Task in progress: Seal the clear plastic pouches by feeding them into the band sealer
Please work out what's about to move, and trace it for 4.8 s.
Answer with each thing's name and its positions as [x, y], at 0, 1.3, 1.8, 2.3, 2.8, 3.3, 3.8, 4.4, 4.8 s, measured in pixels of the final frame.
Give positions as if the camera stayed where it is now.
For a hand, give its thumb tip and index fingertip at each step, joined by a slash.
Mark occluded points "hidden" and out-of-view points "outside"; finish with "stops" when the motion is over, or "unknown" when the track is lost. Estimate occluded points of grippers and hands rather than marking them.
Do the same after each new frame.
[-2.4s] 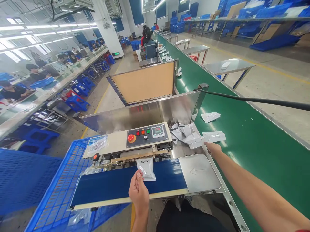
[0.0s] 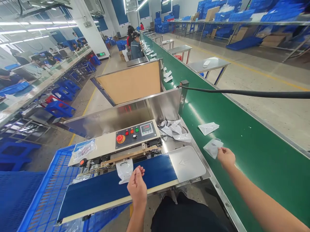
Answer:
clear plastic pouch: [213, 148] [157, 161] [134, 169] [109, 176] [109, 176] [109, 176] hidden hidden hidden
clear plastic pouch: [208, 128] [208, 128] [205, 132] [203, 133] [174, 165] [159, 161] [135, 169] [107, 178] [107, 178]
clear plastic pouch: [183, 137] [183, 137] [183, 137] [183, 137] [183, 137] [183, 137] [181, 141] [177, 147] [175, 162]
left hand: [139, 169]/[140, 167] [150, 157]/[151, 158] [122, 179]/[123, 177] [152, 163]/[154, 161] [171, 159]/[174, 160] [155, 155]/[158, 160] [130, 175]/[130, 172] [177, 156]/[177, 149] [168, 158]/[171, 167]
right hand: [217, 144]/[217, 148] [161, 152]/[163, 155] unknown

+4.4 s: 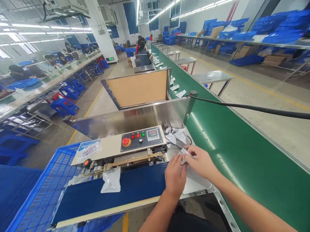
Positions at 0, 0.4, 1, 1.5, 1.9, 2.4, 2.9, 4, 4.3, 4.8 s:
clear plastic pouch: [184, 155] [181, 171] [156, 169] [131, 175] [131, 175] [131, 175] [131, 175] hidden hidden hidden
clear plastic pouch: [180, 137] [180, 137] [180, 136] [177, 139] [181, 154] [186, 165] [173, 164] [116, 169] stops
clear plastic pouch: hidden hidden hidden hidden [180, 135] [180, 135] [180, 135] [180, 135] [179, 137] [182, 162]
left hand: [184, 164]/[184, 157] [174, 166]/[176, 176] [147, 166]/[149, 170] [165, 167]/[167, 165] [175, 159]/[179, 160] [177, 165]/[179, 164] [166, 159]/[166, 163] [155, 170]/[158, 170] [162, 172]/[165, 173] [176, 164]/[178, 163]
right hand: [185, 153]/[189, 156] [183, 164]/[183, 168] [177, 143]/[177, 145] [182, 141]/[186, 144] [186, 157]/[181, 155] [182, 164]/[181, 167] [180, 158]/[182, 164] [184, 138]/[185, 139] [181, 140]/[181, 140] [189, 163]/[191, 165]

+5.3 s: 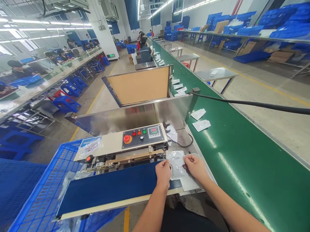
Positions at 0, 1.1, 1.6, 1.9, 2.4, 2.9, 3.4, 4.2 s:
clear plastic pouch: [176, 164] [87, 193] [87, 193] [87, 193] hidden hidden hidden hidden
clear plastic pouch: [172, 135] [182, 145] [187, 168] [179, 166] [160, 167] [135, 172] [109, 177] [109, 177]
clear plastic pouch: hidden [171, 130] [171, 130] [171, 130] [171, 130] [170, 131] [181, 159] [176, 166]
left hand: [170, 158]/[172, 165] [171, 166]/[171, 162] [181, 167]/[185, 170] [171, 160]/[173, 166] [153, 162]/[155, 165] [135, 183]/[136, 181] [177, 162]/[179, 160] [170, 157]/[171, 161]
right hand: [182, 156]/[184, 161] [184, 145]/[189, 150] [190, 165]/[188, 164] [183, 158]/[189, 165] [169, 152]/[171, 157] [172, 129]/[172, 129] [184, 159]/[185, 162] [182, 156]/[183, 161]

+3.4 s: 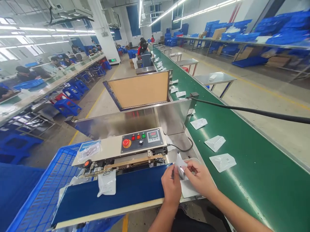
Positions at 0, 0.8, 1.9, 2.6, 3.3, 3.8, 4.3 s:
clear plastic pouch: [181, 165] [175, 171] [122, 181] [122, 181] [122, 181] hidden hidden
clear plastic pouch: hidden hidden [168, 145] [199, 175] [169, 178] [149, 187] [149, 187]
left hand: [177, 168]/[178, 165] [169, 162]/[171, 166] [125, 195]/[126, 194] [178, 169]/[182, 167] [164, 163]/[166, 167] [136, 173]/[136, 171] [159, 169]/[160, 168]
right hand: [184, 165]/[185, 168] [182, 161]/[183, 167] [169, 139]/[169, 140] [189, 169]/[185, 167] [176, 160]/[180, 164] [197, 165]/[196, 166] unknown

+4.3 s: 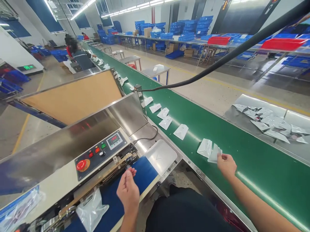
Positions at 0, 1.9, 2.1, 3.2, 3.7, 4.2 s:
clear plastic pouch: [205, 148] [226, 167] [201, 147] [134, 169] [108, 198] [108, 198]
clear plastic pouch: [181, 131] [181, 131] [181, 131] [181, 131] [214, 154] [155, 171]
left hand: [129, 171]/[132, 169] [122, 198]/[124, 194] [159, 175]/[160, 173] [125, 172]/[127, 172] [128, 187]/[130, 184] [154, 163]/[157, 160]

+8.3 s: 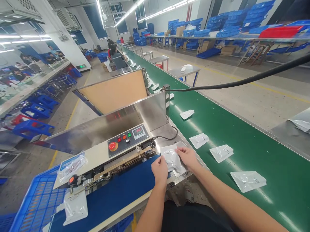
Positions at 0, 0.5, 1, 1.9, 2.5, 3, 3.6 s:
clear plastic pouch: [172, 158] [147, 160] [61, 216] [61, 216] [61, 216] hidden hidden
clear plastic pouch: [248, 180] [248, 180] [216, 172] [175, 161] [152, 161] [132, 174] [132, 174]
clear plastic pouch: [221, 153] [221, 153] [221, 153] [221, 153] [221, 153] [207, 158] [187, 166]
left hand: [163, 155]/[166, 158] [142, 162]/[142, 162] [137, 176]/[135, 172] [168, 156]/[171, 162] [144, 161]/[145, 162] [149, 172]/[150, 170] [174, 159]/[175, 159]
right hand: [173, 149]/[174, 150] [164, 146]/[166, 147] unknown

